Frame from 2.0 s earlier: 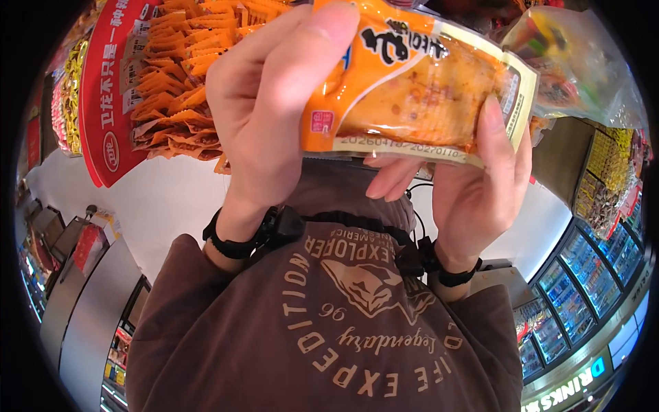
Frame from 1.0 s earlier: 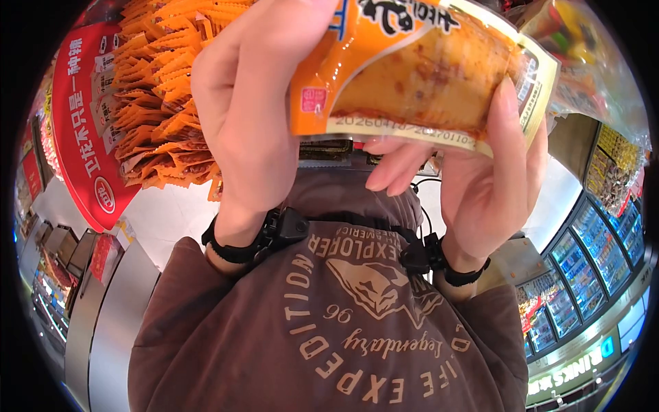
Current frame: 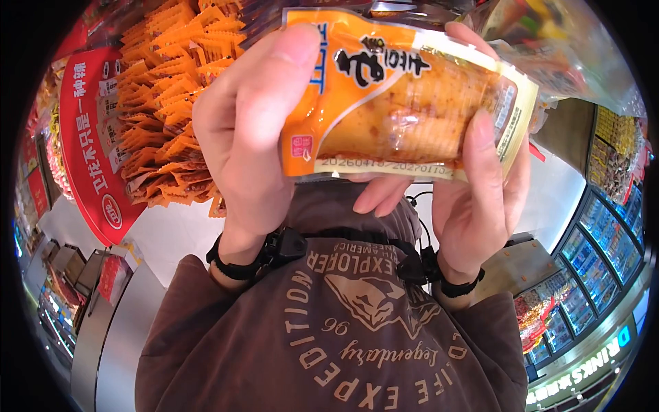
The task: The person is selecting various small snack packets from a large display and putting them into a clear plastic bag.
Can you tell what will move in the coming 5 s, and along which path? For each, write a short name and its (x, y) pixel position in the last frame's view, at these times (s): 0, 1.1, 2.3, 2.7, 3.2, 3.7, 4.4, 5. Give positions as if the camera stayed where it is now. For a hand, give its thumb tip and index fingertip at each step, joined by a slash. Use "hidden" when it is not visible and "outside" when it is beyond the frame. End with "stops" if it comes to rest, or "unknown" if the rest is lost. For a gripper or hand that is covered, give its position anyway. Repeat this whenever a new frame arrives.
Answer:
orange and cream tofu snack packet: (407, 101) (469, 191) (605, 271) (628, 248) (621, 230) (612, 247) (611, 244) (592, 258)
left hand: (279, 64)/(313, 78) (381, 209)/(400, 162) (590, 297)/(589, 269) (624, 265)/(632, 241) (617, 240)/(623, 213) (612, 251)/(620, 226) (603, 269)/(608, 241) (613, 272)/(629, 252)
right hand: (492, 104)/(443, 37) (535, 220)/(511, 120) (601, 287)/(622, 243) (615, 263)/(617, 246) (606, 239)/(635, 230) (605, 242)/(624, 247) (603, 247)/(611, 234) (546, 279)/(548, 260)

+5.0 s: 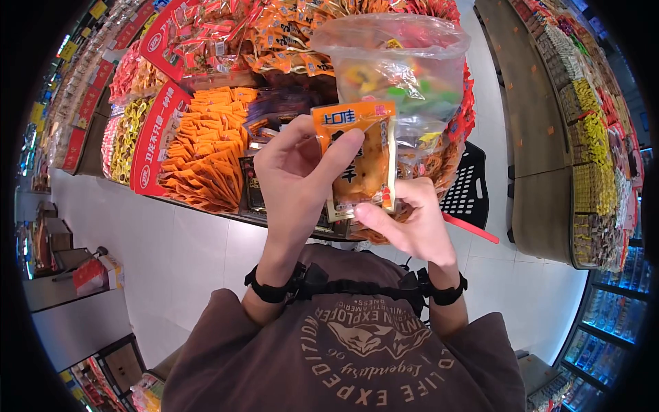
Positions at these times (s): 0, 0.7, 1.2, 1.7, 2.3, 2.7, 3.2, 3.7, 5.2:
orange and cream tofu snack packet: (357, 160) (312, 155) outside (344, 50) hidden hidden hidden hidden hidden
clear plastic bag of snacks: (399, 74) (399, 74) (399, 74) (386, 94) (381, 86) (384, 80) (394, 81) (394, 83) (406, 82)
left hand: (351, 139)/(344, 116) (299, 146)/(300, 139) (298, 105)/(309, 77) (322, 75)/(326, 69) (306, 87)/(313, 71) (313, 114)/(309, 82) (328, 40)/(337, 41) (338, 45)/(340, 47) (190, 179)/(189, 172)
right hand: (352, 211)/(352, 199) (310, 162)/(320, 151) (413, 4)/outside (364, 56)/(367, 48) (358, 69)/(363, 59) (422, 70)/(457, 28) (457, 38)/(459, 37) (449, 44)/(451, 48) (223, 145)/(223, 137)

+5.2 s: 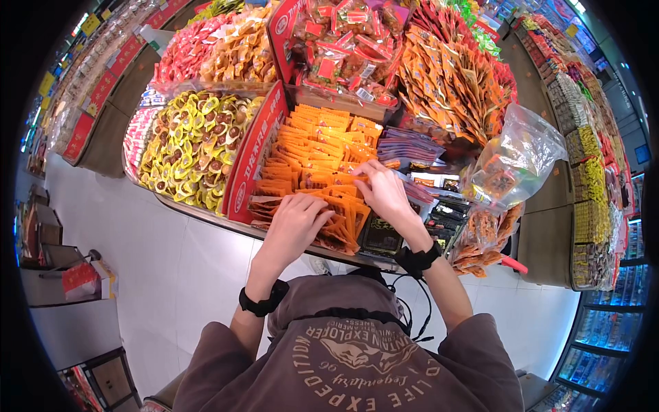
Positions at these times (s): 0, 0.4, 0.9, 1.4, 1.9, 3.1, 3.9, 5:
orange packet of spicy sticks: hidden hidden (371, 157) (390, 148) (436, 168) (523, 181) (534, 189) (539, 200)
left hand: (325, 211)/(321, 201) (322, 210)/(319, 200) (344, 199)/(342, 189) (385, 158)/(388, 146) (435, 167)/(436, 157) (509, 197)/(511, 189) (519, 215)/(529, 194) (531, 219)/(528, 202)
right hand: (358, 177)/(358, 168) (355, 176)/(361, 172) (391, 155)/(399, 154) (423, 167)/(437, 155) (450, 188)/(457, 168) (532, 199)/(542, 171) (529, 208)/(523, 196) (546, 212)/(551, 188)

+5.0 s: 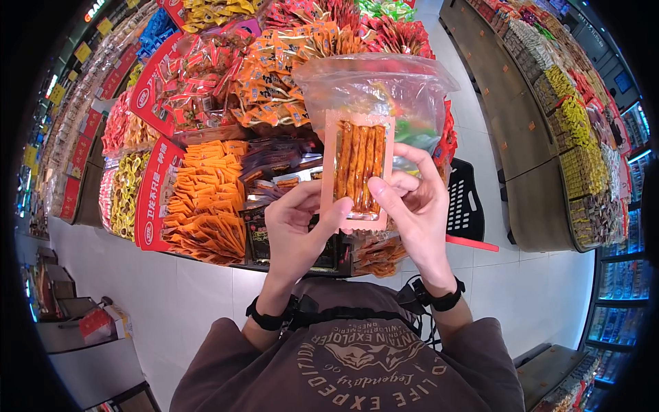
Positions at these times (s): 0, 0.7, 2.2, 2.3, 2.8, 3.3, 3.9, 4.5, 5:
clear plastic bag of snacks: (386, 108) (386, 108) (386, 108) (386, 108) (386, 108) (386, 108) (386, 108) (380, 124) (380, 128)
orange packet of spicy sticks: (357, 170) (343, 172) (340, 171) (336, 171) (354, 160) (342, 183) (380, 156) (371, 47) (352, 84)
left hand: (345, 201)/(340, 179) (342, 203)/(343, 175) (333, 208)/(324, 178) (336, 210)/(330, 180) (325, 202)/(310, 174) (328, 203)/(324, 192) (347, 209)/(349, 179) (329, 101)/(331, 87) (322, 91)/(328, 88)
right hand: (373, 183)/(387, 143) (358, 193)/(364, 147) (356, 191)/(365, 161) (345, 199)/(352, 166) (365, 175)/(359, 156) (359, 181)/(358, 161) (389, 159)/(394, 142) (394, 40)/(397, 29) (356, 90)/(351, 88)

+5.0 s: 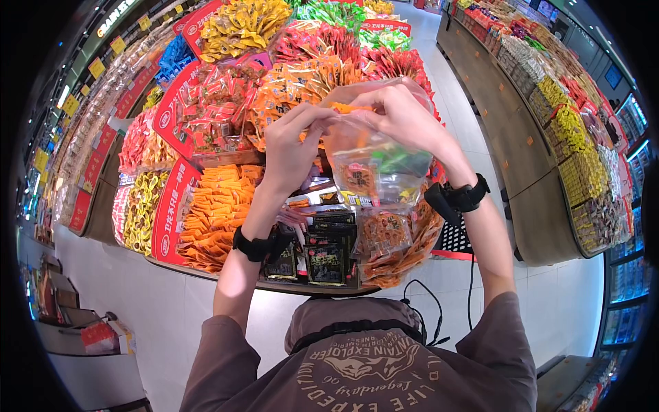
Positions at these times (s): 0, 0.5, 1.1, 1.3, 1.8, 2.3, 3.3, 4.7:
orange packet of spicy sticks: (352, 111) (350, 154) (353, 154) (352, 153) hidden hidden hidden hidden
left hand: (328, 118)/(333, 115) (319, 117)/(325, 114) (317, 119)/(320, 106) (302, 145)/(297, 126) (279, 211)/(284, 200) (231, 215)/(235, 205) (208, 242)/(210, 231) (210, 245)/(213, 234)
right hand: (356, 116)/(352, 115) (374, 140)/(376, 139) (376, 127)/(375, 124) (395, 137)/(393, 127) (366, 221)/(354, 214) (271, 250)/(257, 244) (227, 222)/(222, 205) (221, 113)/(230, 102)

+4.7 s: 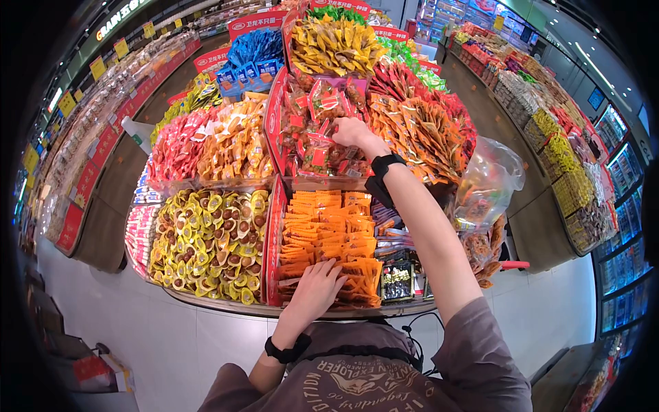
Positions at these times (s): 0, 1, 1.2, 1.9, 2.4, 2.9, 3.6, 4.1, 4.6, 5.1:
red and clear snack packet: (338, 132) (375, 155) (373, 188) (435, 228) (476, 221) (476, 226) (450, 227) (432, 235) (428, 245) (429, 250)
left hand: (342, 279)/(338, 266) (344, 275)/(340, 261) (353, 267)/(350, 253) (433, 246)/(419, 215) (480, 237)/(470, 219) (482, 235)/(470, 224) (451, 238)/(443, 228) (433, 256)/(425, 242) (436, 271)/(425, 245) (435, 273)/(423, 250)
right hand: (330, 133)/(333, 124) (363, 142)/(360, 125) (366, 173)/(357, 161) (441, 215)/(433, 213) (481, 200)/(477, 200) (487, 219)/(476, 210) (465, 209)/(455, 208) (449, 208)/(440, 214) (443, 209)/(429, 207) (445, 219)/(435, 218)

